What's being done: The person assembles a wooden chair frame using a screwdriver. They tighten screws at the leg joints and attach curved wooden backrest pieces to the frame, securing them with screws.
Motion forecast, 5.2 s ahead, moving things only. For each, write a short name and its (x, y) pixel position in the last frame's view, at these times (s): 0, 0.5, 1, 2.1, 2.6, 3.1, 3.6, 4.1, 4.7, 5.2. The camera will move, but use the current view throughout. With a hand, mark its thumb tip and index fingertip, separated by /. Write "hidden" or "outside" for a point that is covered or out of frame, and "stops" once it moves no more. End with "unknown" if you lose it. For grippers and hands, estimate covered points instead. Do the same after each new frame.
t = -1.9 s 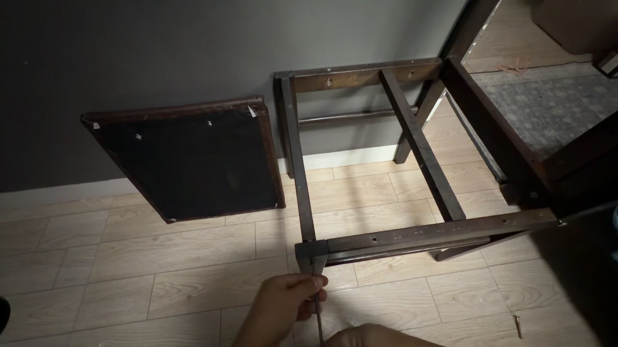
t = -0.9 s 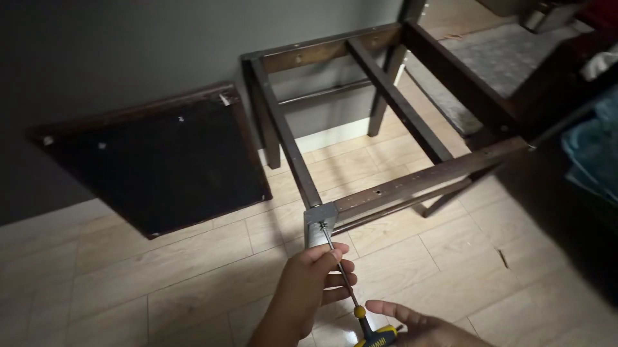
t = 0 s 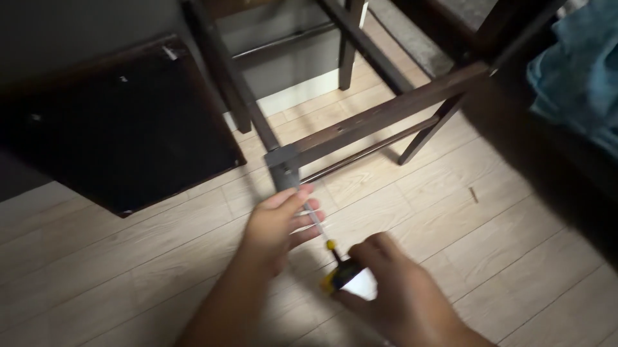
yellow and black T-handle screwdriver: (332, 247) (316, 248) (311, 251) (317, 260) (315, 254) (312, 251) (312, 251) (320, 251) (312, 258) (322, 257)
left hand: (300, 193)/(310, 192) (297, 193)/(307, 195) (297, 193)/(306, 198) (294, 200)/(297, 204) (290, 194)/(294, 198) (295, 198)/(304, 200) (297, 197)/(303, 200) (298, 196)/(302, 201) (298, 198)/(304, 202) (301, 199)/(306, 205)
right hand: (336, 298)/(345, 261) (334, 278)/(343, 259) (304, 296)/(330, 267) (340, 294)/(337, 280) (346, 277)/(344, 275) (323, 312)/(340, 258) (338, 306)/(310, 264) (338, 278)/(355, 264) (339, 283)/(327, 298) (314, 298)/(334, 270)

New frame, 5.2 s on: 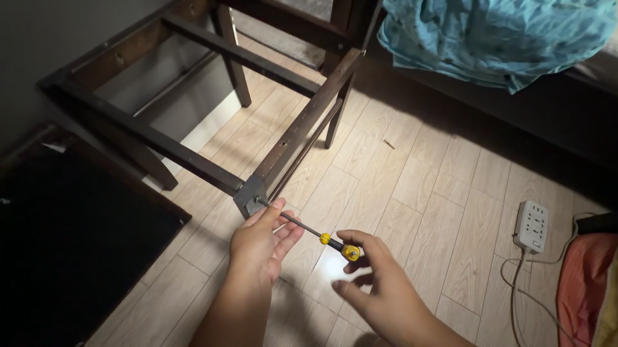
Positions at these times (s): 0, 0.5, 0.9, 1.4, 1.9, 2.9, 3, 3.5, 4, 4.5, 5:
right hand: (339, 272)/(340, 241) (352, 239)/(345, 241) (356, 270)/(344, 227) (356, 237)/(346, 239) (351, 266)/(326, 236) (356, 240)/(349, 242) (361, 247)/(355, 222) (341, 260)/(328, 233) (353, 240)/(343, 231) (344, 239)/(346, 215) (337, 269)/(344, 225)

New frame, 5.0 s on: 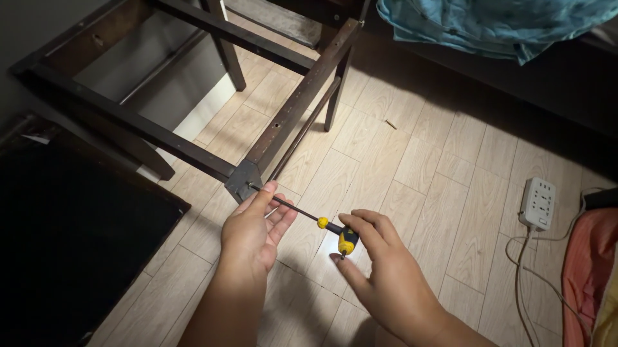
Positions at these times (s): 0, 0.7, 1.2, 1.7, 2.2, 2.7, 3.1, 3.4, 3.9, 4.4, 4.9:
yellow and black T-handle screwdriver: (323, 223) (327, 228) (327, 225) (328, 222) (331, 225) (333, 223) (335, 221) (333, 225) (332, 220) (337, 222) (331, 224)
left hand: (271, 186)/(277, 193) (277, 187)/(281, 197) (278, 184)/(281, 197) (285, 197)/(284, 189) (283, 197)/(279, 187) (277, 197)/(274, 182) (259, 194)/(269, 183) (238, 194)/(270, 191) (240, 194)/(269, 187) (286, 196)/(277, 183) (281, 191)/(274, 179)
right hand: (342, 260)/(348, 215) (350, 222)/(347, 241) (329, 265)/(345, 208) (341, 251)/(347, 233) (337, 236)/(337, 250) (341, 211)/(340, 248) (345, 206)/(343, 244) (339, 212)/(339, 247) (335, 210)/(335, 235) (342, 209)/(351, 241) (338, 214)/(340, 241)

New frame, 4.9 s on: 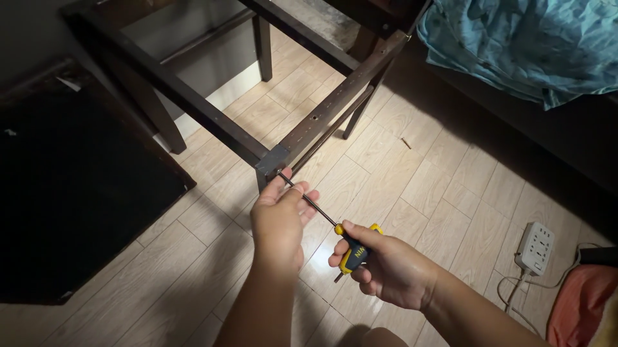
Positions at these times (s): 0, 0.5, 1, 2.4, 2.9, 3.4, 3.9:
yellow and black T-handle screwdriver: (339, 229) (381, 198) (413, 163) (399, 62) outside hidden hidden
left hand: (297, 185)/(291, 171) (300, 166)/(305, 159) (398, 134)/(391, 123) (394, 54)/(398, 48) outside unknown
right hand: (349, 221)/(344, 249) (389, 200)/(369, 217) (420, 165)/(402, 179) (402, 89)/(401, 75) outside unknown

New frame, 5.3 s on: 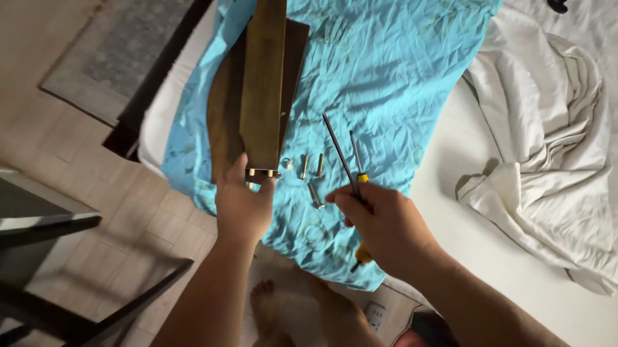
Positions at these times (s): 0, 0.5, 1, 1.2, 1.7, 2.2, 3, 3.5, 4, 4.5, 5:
yellow and black T-handle screwdriver: (354, 188) (355, 171) (373, 159) (369, 156) (339, 155) (329, 171) (353, 189) (238, 254) (116, 309) outside outside
dark wooden chair frame: (68, 304) (68, 304) (68, 304) (68, 304) (68, 304) (68, 304) (68, 304) (68, 304) (68, 304) outside outside
wide olive-brown wooden backrest slat: (264, 82) (271, 88) (243, 101) (237, 105) (246, 116) (278, 91) (279, 73) (72, 214) outside outside outside
left hand: (272, 180)/(242, 156) (288, 164)/(247, 146) (271, 175)/(242, 163) (271, 169)/(241, 162) (274, 169)/(246, 153) (306, 167)/(267, 136) (249, 207)/(258, 177) (55, 256)/(74, 224) outside outside unknown
right hand: (339, 196)/(333, 203) (340, 176)/(332, 182) (362, 161)/(355, 163) (345, 173)/(347, 168) (323, 167)/(336, 168) (299, 129)/(295, 125) (304, 151)/(295, 152) (181, 299)/(182, 270) outside/(75, 323) outside outside

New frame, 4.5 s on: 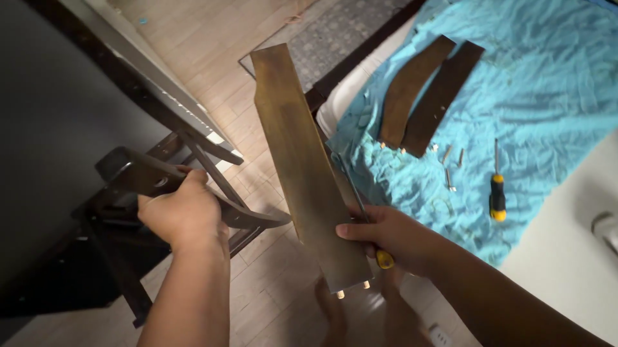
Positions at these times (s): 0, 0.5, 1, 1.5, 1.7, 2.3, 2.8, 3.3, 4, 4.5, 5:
yellow and black T-handle screwdriver: (365, 217) (337, 250) (310, 263) (282, 219) (266, 197) (166, 150) (164, 155) (204, 274) (227, 333) (182, 342) (133, 287)
dark wooden chair frame: (179, 198) (164, 210) (156, 220) (167, 207) (178, 229) stops
wide olive-brown wooden backrest slat: (305, 173) (268, 202) (235, 217) (187, 178) (167, 170) (75, 160) (29, 205) (78, 249) (86, 262) (100, 255) (93, 246)
left hand: (202, 173)/(182, 168) (172, 243)/(151, 239) (134, 296)/(116, 295) (88, 310)/(90, 266) (59, 256)/(67, 218) (30, 184)/(45, 116) (11, 247)/(22, 183) (64, 295)/(93, 268) (71, 273)/(107, 248) (90, 269)/(116, 245) (88, 274)/(107, 242)
right hand: (339, 231)/(332, 223) (308, 267)/(301, 253) (282, 287)/(281, 266) (254, 249)/(257, 236) (231, 225)/(243, 208) (143, 180)/(157, 170) (128, 147)/(145, 139) (182, 250)/(188, 237) (205, 330)/(224, 302) (154, 296)/(169, 283) (80, 258)/(132, 261)

